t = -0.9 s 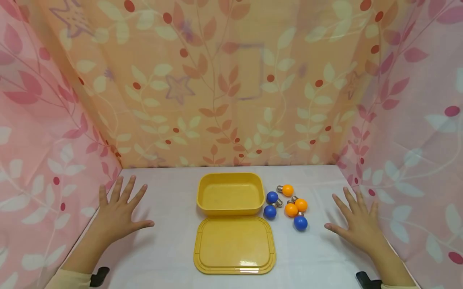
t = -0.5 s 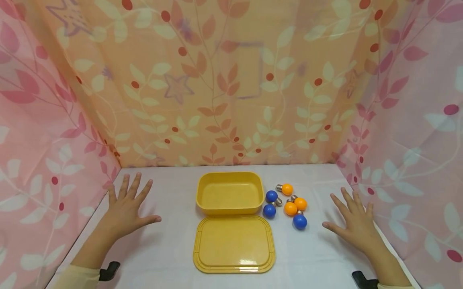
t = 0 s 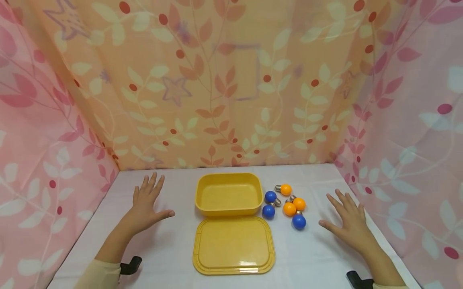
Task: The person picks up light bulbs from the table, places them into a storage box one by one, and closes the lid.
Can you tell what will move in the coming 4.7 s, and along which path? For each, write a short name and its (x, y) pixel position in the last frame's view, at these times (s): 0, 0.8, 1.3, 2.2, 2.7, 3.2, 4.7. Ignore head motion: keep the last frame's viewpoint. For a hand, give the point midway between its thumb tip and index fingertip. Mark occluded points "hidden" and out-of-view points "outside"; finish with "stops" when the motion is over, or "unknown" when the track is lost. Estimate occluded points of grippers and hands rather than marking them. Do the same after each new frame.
blue light bulb: (299, 222) (299, 222) (299, 222) (299, 222) (298, 220) (299, 220) (291, 194)
left hand: (166, 196) (186, 192) (191, 195) (198, 199) stops
right hand: (323, 209) (314, 207) (309, 209) (300, 220) (298, 221) (299, 221) (291, 197)

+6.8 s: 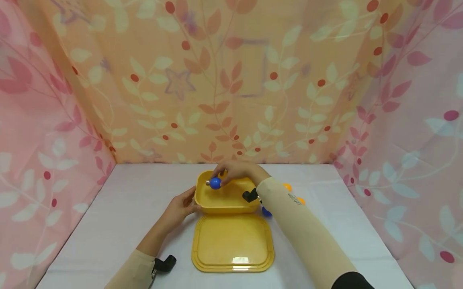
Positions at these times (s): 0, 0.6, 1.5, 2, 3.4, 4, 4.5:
blue light bulb: (215, 183) (211, 198) (212, 204) stops
right hand: (215, 183) (210, 198) (229, 185) (263, 186) (301, 203) stops

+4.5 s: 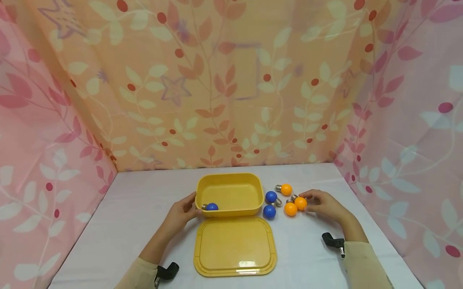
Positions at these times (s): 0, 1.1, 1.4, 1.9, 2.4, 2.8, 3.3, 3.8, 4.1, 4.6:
orange light bulb: (300, 203) (309, 193) (308, 192) (305, 186) (288, 179) (270, 173) (251, 169) (241, 177) (235, 182) (231, 194)
right hand: (301, 204) (311, 194) (310, 193) (307, 187) (289, 181) (270, 175) (252, 170) (241, 177) (236, 182) (231, 193)

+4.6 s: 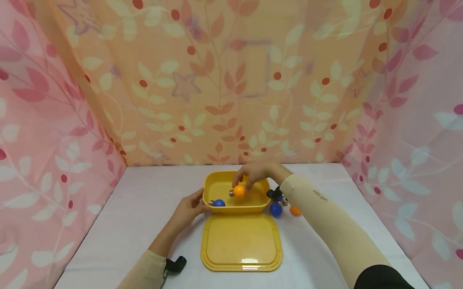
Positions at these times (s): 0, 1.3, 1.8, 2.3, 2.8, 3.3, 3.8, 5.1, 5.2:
orange light bulb: (239, 191) (246, 202) stops
orange light bulb: (295, 210) (295, 210) (295, 210) (295, 210) (295, 210) (295, 210) (299, 206) (296, 187) (293, 183)
right hand: (238, 190) (248, 190) (272, 188) (290, 193) (297, 195) (300, 198) (298, 204) (295, 188) (291, 185)

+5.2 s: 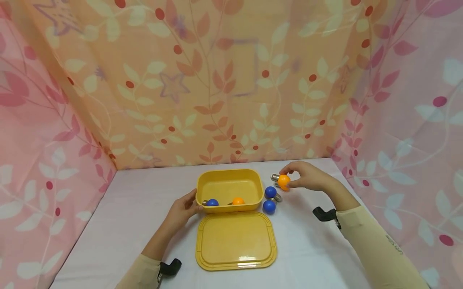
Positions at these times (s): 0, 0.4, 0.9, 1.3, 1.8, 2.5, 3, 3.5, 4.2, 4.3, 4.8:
orange light bulb: (283, 180) (266, 181) (257, 184) (253, 190) (249, 197) (252, 199) stops
right hand: (282, 182) (266, 182) (256, 185) (253, 191) (248, 198) (250, 193) (257, 181) (271, 176) (283, 177) (284, 178) (285, 183)

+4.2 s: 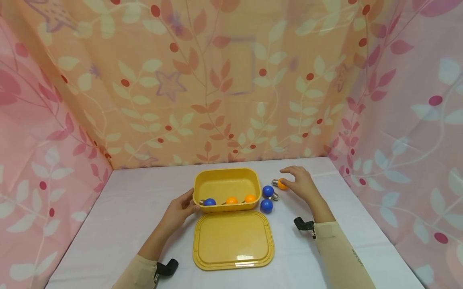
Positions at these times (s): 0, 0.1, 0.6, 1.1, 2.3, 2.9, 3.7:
orange light bulb: (281, 184) (281, 184) (283, 183) (281, 182) (274, 172) (262, 163) (238, 163)
right hand: (281, 177) (282, 178) (283, 182) (283, 184) (276, 172) (261, 163) (238, 163)

